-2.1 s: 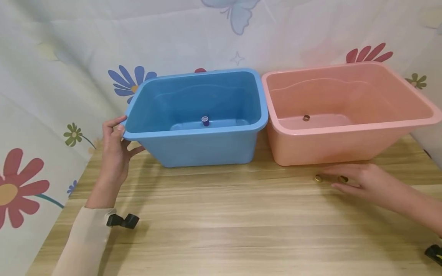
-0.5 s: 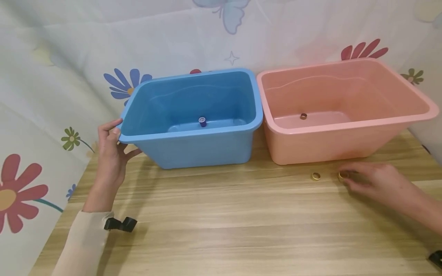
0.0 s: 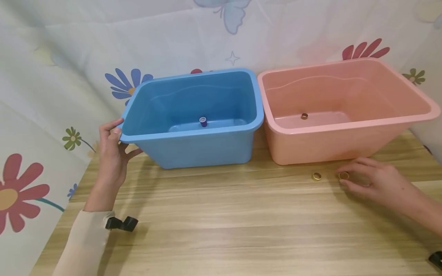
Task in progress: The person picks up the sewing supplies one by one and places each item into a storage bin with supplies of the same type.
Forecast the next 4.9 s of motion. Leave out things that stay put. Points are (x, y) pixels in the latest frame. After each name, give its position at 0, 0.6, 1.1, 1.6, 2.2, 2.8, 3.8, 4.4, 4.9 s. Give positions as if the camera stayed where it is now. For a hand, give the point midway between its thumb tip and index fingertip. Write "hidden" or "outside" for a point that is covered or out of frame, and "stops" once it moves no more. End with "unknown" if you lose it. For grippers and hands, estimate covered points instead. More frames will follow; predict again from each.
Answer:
gold ring thimble: (344, 176) (340, 179) (344, 171) (358, 154) (370, 136) (371, 133) (364, 137) (370, 120) (369, 91)
right hand: (329, 176) (332, 180) (335, 170) (348, 155) (357, 136) (357, 134) (352, 139) (352, 117) (351, 93)

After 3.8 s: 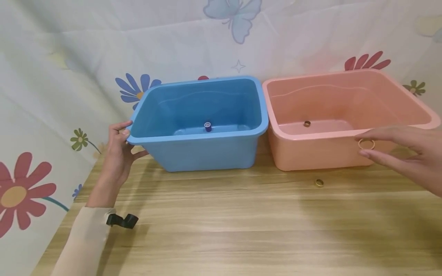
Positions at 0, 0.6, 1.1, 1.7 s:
gold ring thimble: (367, 143) (373, 127) (371, 100) (365, 64)
right hand: (355, 145) (355, 124) (354, 101) (354, 70)

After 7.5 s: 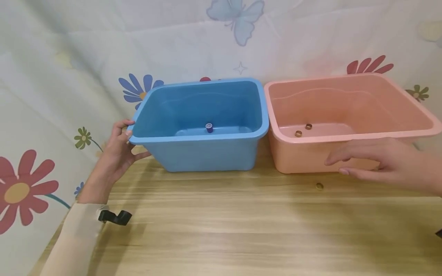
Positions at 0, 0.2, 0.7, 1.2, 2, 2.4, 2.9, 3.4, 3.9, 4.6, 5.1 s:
right hand: (328, 170) (323, 178) (315, 184) (314, 187) (313, 186) (314, 188) (316, 188) (315, 188) (314, 187) (312, 181) (314, 181)

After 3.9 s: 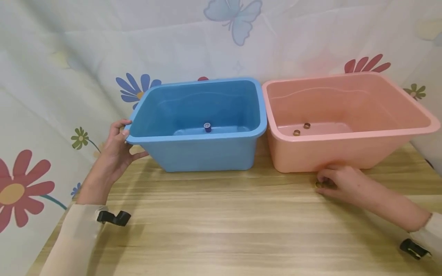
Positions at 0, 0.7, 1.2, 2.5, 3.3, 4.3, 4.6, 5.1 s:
gold ring thimble: (319, 184) (316, 179) (318, 179) (310, 174) (316, 163) (334, 126) (335, 118) (339, 94)
right hand: (312, 186) (310, 180) (312, 180) (304, 174) (309, 165) (323, 130) (330, 122) (333, 104)

